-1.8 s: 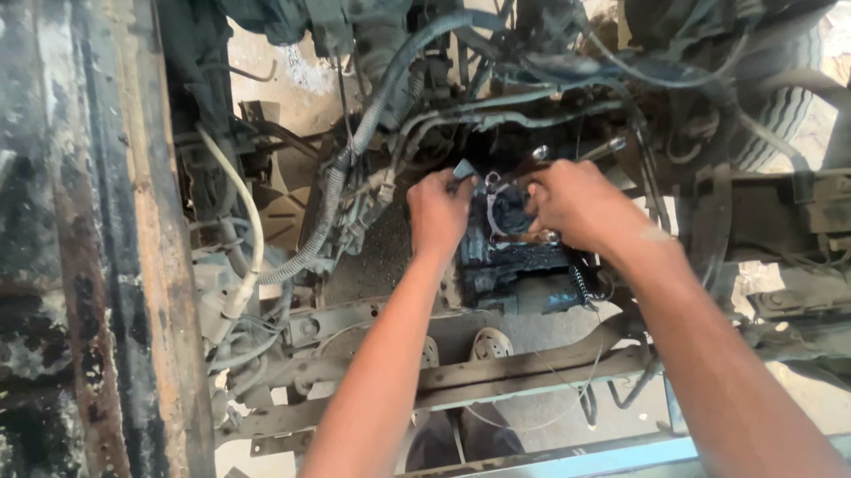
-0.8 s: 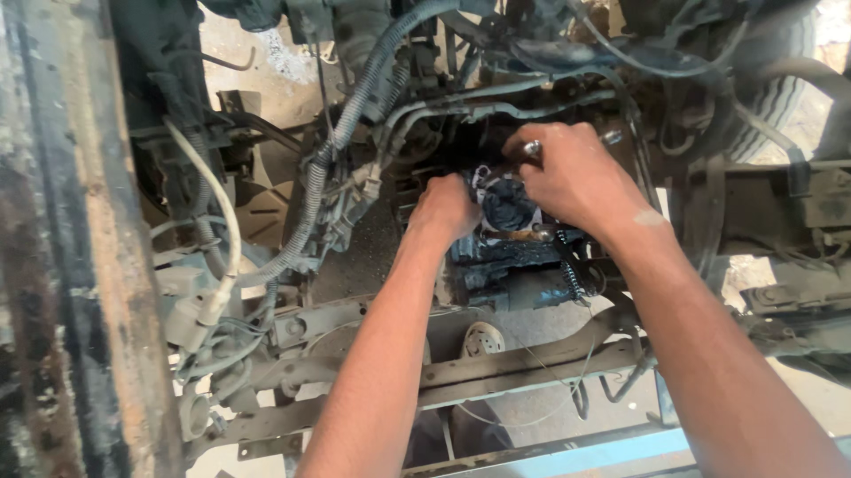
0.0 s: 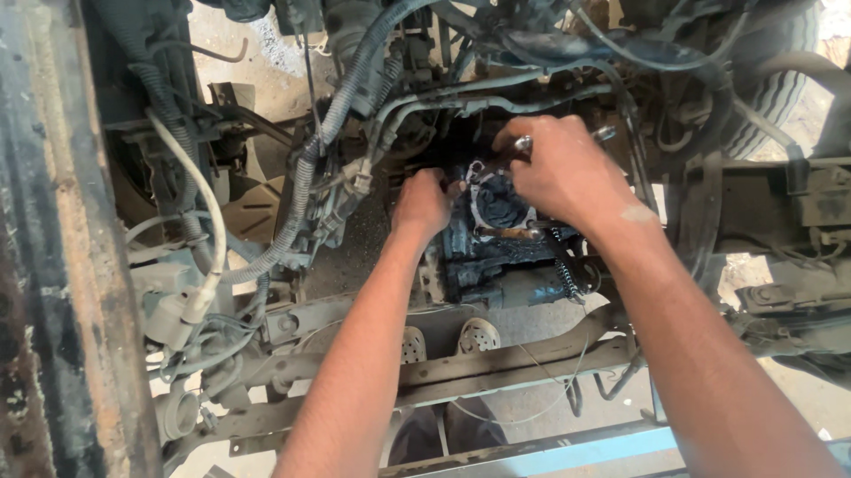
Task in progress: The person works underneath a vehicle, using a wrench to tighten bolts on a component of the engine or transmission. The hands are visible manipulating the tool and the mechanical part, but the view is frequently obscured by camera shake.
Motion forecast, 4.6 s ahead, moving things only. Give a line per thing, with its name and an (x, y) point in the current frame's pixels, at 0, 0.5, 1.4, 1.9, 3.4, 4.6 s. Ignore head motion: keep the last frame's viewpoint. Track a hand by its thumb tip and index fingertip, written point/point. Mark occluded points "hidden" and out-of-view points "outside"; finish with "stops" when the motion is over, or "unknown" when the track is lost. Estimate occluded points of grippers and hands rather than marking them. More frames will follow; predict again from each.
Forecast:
small grey cloth: hidden hidden (488, 252) hidden hidden (560, 238)
left hand: (461, 187)/(444, 190) (464, 201)/(448, 190) (474, 233)/(469, 221) (457, 201)/(458, 199) (397, 225)/(356, 217) (400, 216)/(384, 205)
right hand: (516, 167)/(499, 144) (509, 167)/(496, 142) (516, 165)/(495, 140) (516, 161)/(496, 138) (524, 265)/(530, 267) (527, 256)/(522, 238)

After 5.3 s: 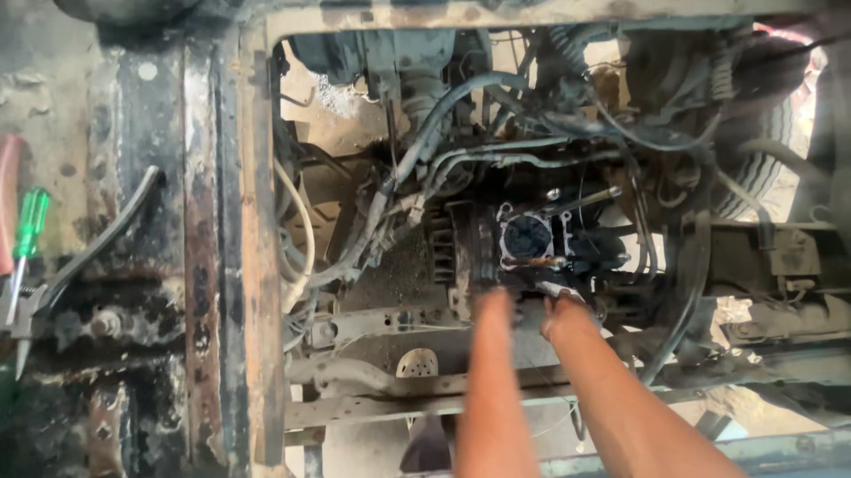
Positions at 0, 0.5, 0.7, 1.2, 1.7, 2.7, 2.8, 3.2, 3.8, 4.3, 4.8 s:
small grey cloth: (557, 289) (543, 270) (557, 279) (522, 280) (501, 280) (514, 273) (508, 279) (523, 271) (528, 273) (527, 278) (533, 263)
left hand: (521, 285)/(517, 295) (500, 285)/(504, 300) (486, 285)/(494, 301) (436, 276)/(433, 285) (421, 271)/(412, 282) (441, 269)/(424, 277) (443, 271)/(426, 277) (441, 268)/(428, 276) (441, 267)/(431, 273) (444, 267)/(430, 272) (445, 258)/(433, 266)
right hand: (553, 283)/(556, 281) (523, 271)/(530, 267) (542, 277)/(552, 277) (519, 280)/(525, 277) (506, 286)/(513, 281) (526, 275)/(526, 274) (520, 279)/(519, 278) (537, 270)/(531, 270) (532, 269)/(524, 273) (534, 274)/(521, 278) (520, 257)/(512, 261)

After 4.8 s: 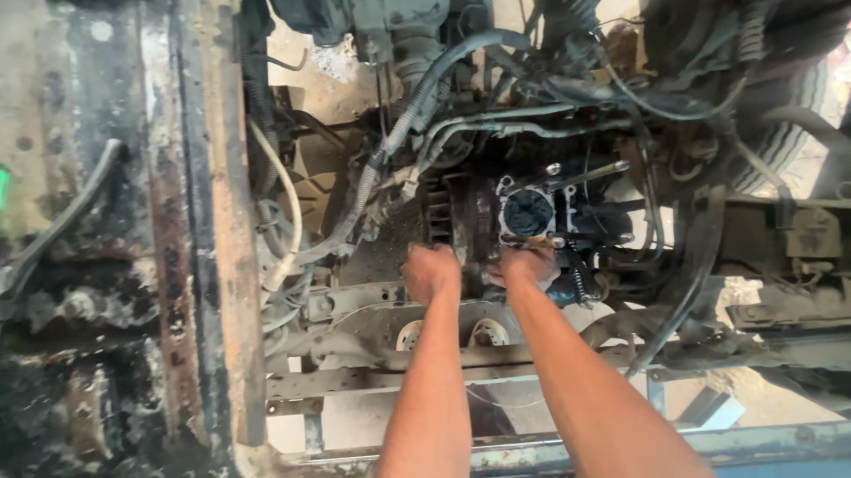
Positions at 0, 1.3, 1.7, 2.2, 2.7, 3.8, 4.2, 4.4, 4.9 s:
small grey cloth: (529, 252) (479, 281) (482, 285) (545, 339) (607, 286) (593, 214) (588, 191) (591, 196) (602, 201)
black timing chain: (578, 280) (578, 280) (578, 280) (578, 280) (579, 283) (585, 265) (594, 258) (596, 252) (586, 255)
long thin wire: (535, 402) (535, 402) (535, 402) (535, 402) (569, 384) (562, 353) (563, 345) (568, 371) (564, 286)
left hand: (439, 248)/(427, 256) (447, 242)/(437, 240) (448, 239)/(439, 242) (465, 246)/(449, 239) (581, 298)/(585, 302) (576, 265)/(584, 276) (578, 274)/(586, 252) (591, 297)/(588, 242) (535, 328)/(526, 304)
right hand: (517, 246)/(508, 250) (476, 281)/(473, 268) (489, 281)/(474, 266) (546, 333)/(553, 331) (630, 288)/(628, 291) (583, 213)/(581, 220) (585, 213)/(592, 213) (580, 211)/(593, 204) (606, 208)/(613, 213)

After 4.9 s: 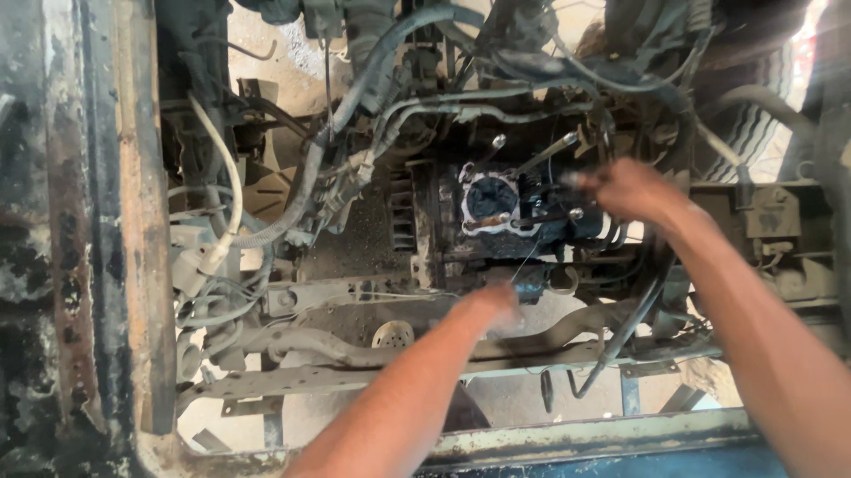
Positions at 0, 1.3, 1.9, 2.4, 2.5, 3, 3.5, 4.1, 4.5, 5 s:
small grey cloth: (576, 179) (578, 209) hidden hidden hidden (493, 244) (505, 250) (500, 232) stops
black timing chain: (549, 228) (552, 226) (545, 216) (537, 205) (530, 202) hidden hidden hidden hidden hidden
long thin wire: (527, 262) (526, 261) (509, 333) (429, 168) (415, 165) (412, 156) (399, 165) (408, 158) (403, 163) (407, 156)
left hand: (511, 315)/(503, 291) (485, 315)/(491, 308) (591, 143)/(591, 117) (405, 218)/(403, 204) (409, 222)/(407, 212) (421, 223)/(421, 215) (427, 221)/(427, 212) (426, 234)/(427, 225) stops
right hand: (579, 185)/(589, 193) (577, 219)/(580, 207) (572, 232)/(580, 213) (541, 257)/(545, 260) (526, 268)/(533, 281) (496, 253)/(497, 233) (501, 261)/(511, 243) (499, 245)/(498, 237) (499, 245)/(491, 231) (508, 255)/(493, 239)

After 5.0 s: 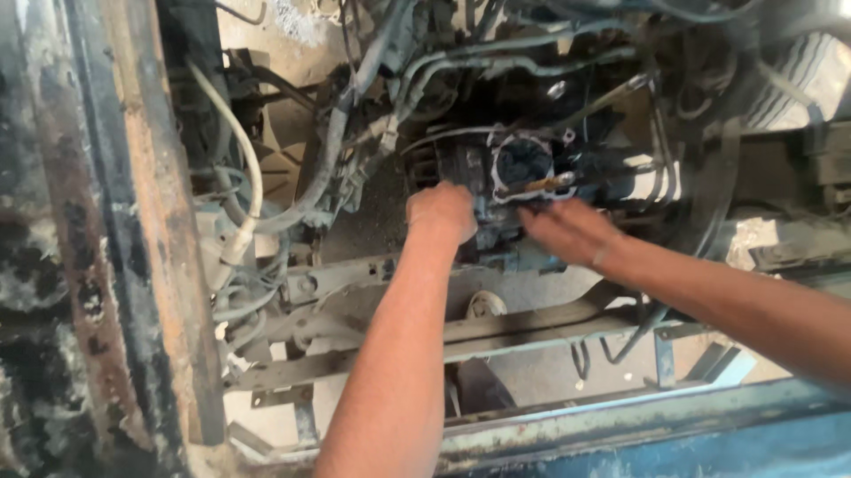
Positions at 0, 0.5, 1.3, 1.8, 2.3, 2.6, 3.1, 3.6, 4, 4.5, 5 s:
small grey cloth: (531, 208) (515, 218) (557, 220) (574, 224) (543, 222) (556, 233) (563, 227) (555, 223) (561, 218) (535, 223) (535, 219)
left hand: (463, 221)/(459, 211) (464, 222)/(460, 211) (463, 226)/(458, 215) (460, 223)/(457, 215) (460, 223)/(455, 214) (437, 207)/(430, 201) (457, 201)/(448, 194) (473, 208)/(462, 198) stops
right hand: (542, 234)/(525, 219) (529, 242)/(515, 228) (579, 223)/(577, 213) (592, 226)/(585, 220) (545, 223)/(555, 223) (559, 233)/(564, 236) (581, 229)/(576, 232) (558, 220)/(561, 219) (554, 219)/(568, 222) (536, 222)/(547, 220) (532, 217)/(544, 219)

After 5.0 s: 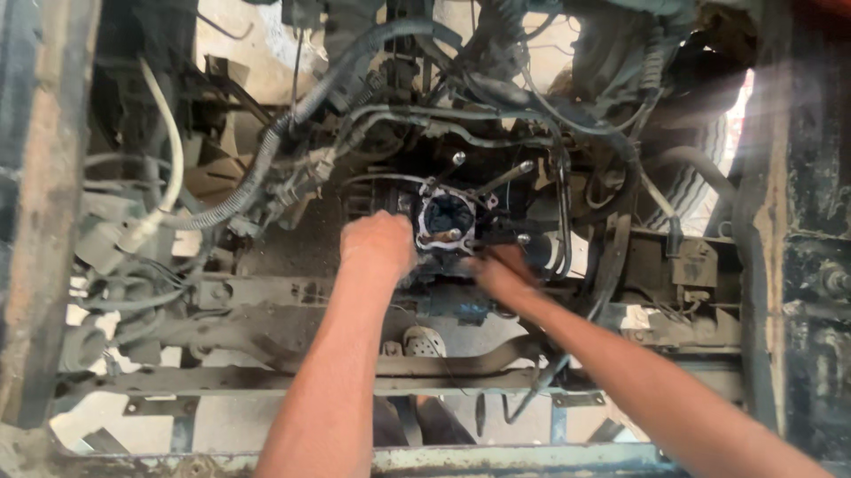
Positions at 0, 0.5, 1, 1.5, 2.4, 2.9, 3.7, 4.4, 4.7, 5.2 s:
small grey cloth: (468, 264) (468, 266) (464, 260) (477, 260) (442, 259) (443, 260) (461, 257) (457, 253) (452, 252) (458, 255)
left hand: (399, 244)/(396, 236) (403, 248)/(399, 239) (413, 254)/(408, 241) (416, 253)/(412, 237) (416, 247)/(413, 234) (418, 245)/(415, 231) (418, 245)/(417, 234) stops
right hand: (465, 262)/(477, 266) (472, 263)/(481, 271) (467, 260)/(479, 264) (481, 258)/(489, 263) (446, 261)/(438, 245) (454, 255)/(447, 251) (470, 253)/(478, 243) (466, 248)/(471, 240) (460, 250)/(466, 247) (472, 255)/(479, 248)

